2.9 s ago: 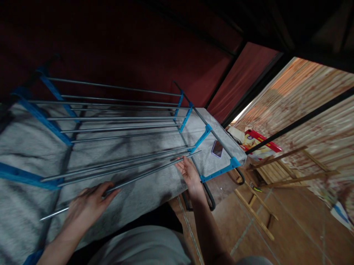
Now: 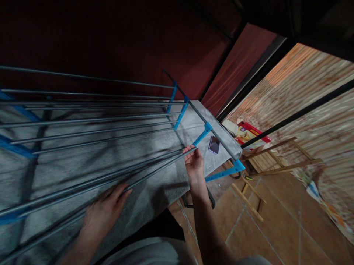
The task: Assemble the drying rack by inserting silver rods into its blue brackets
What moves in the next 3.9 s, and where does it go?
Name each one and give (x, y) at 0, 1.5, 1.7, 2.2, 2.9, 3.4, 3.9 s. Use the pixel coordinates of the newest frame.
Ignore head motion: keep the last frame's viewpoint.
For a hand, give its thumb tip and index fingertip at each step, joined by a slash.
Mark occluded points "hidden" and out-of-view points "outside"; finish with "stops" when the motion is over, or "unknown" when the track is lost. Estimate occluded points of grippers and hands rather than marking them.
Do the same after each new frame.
silver metal rod: (130, 188) (145, 182) (143, 182) (144, 179) (120, 191) (124, 189) (125, 192)
left hand: (128, 193)/(128, 186) (112, 204)/(104, 205) (109, 202)/(104, 204) (113, 199)/(118, 194) (110, 199)/(110, 194) unknown
right hand: (197, 148)/(194, 148) (203, 155)/(205, 157) (202, 155)/(204, 157) (199, 152)/(200, 154) (197, 146)/(196, 147) (200, 145)/(199, 147) (199, 146)/(198, 150)

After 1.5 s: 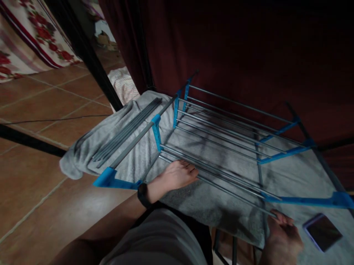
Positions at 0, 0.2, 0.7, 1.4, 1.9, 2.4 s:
silver metal rod: (213, 184) (212, 183) (213, 181) (200, 175) (200, 176) (202, 178)
right hand: (292, 220)/(297, 226) (291, 218)/(295, 224) (288, 211)/(289, 215) (295, 201)/(294, 202) (303, 204)/(300, 207) (300, 204)/(297, 208)

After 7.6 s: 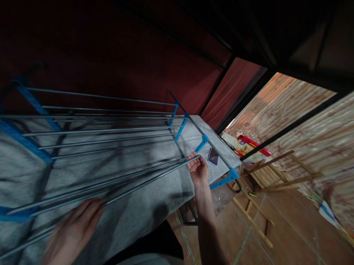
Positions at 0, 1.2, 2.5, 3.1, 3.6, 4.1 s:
silver metal rod: (124, 194) (135, 194) (131, 196) (143, 191) (133, 193) (148, 196)
left hand: (94, 217)/(109, 203) (122, 201)/(104, 205) (103, 210)/(97, 209) unknown

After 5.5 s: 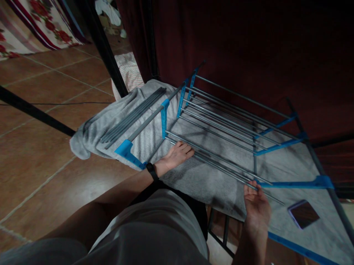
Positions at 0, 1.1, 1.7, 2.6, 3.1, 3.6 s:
silver metal rod: (218, 168) (212, 166) (204, 131) (200, 156) (199, 160) (198, 162)
left hand: (186, 152)/(191, 153) (193, 167)/(203, 164) (221, 161)/(224, 161) (210, 163)/(211, 159) (201, 162)/(200, 159) (199, 165)/(200, 160)
right hand: (258, 189)/(260, 188) (227, 178)/(229, 176) (223, 172)/(225, 165) (258, 175)/(254, 172) (264, 181)/(264, 182) (273, 187)/(271, 187)

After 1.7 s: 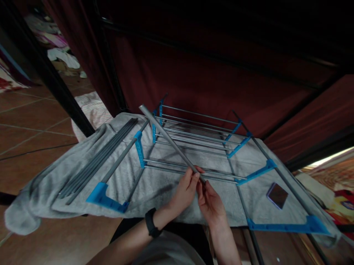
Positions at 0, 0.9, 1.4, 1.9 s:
silver metal rod: (180, 151) (182, 175) (182, 179) (182, 181)
left hand: (199, 173)/(202, 173) (193, 178)/(194, 174) (185, 180)/(185, 178) (184, 184)/(184, 179)
right hand: (205, 183)/(206, 176) (232, 175)/(229, 174) (239, 179)/(239, 179) (247, 181)/(246, 182)

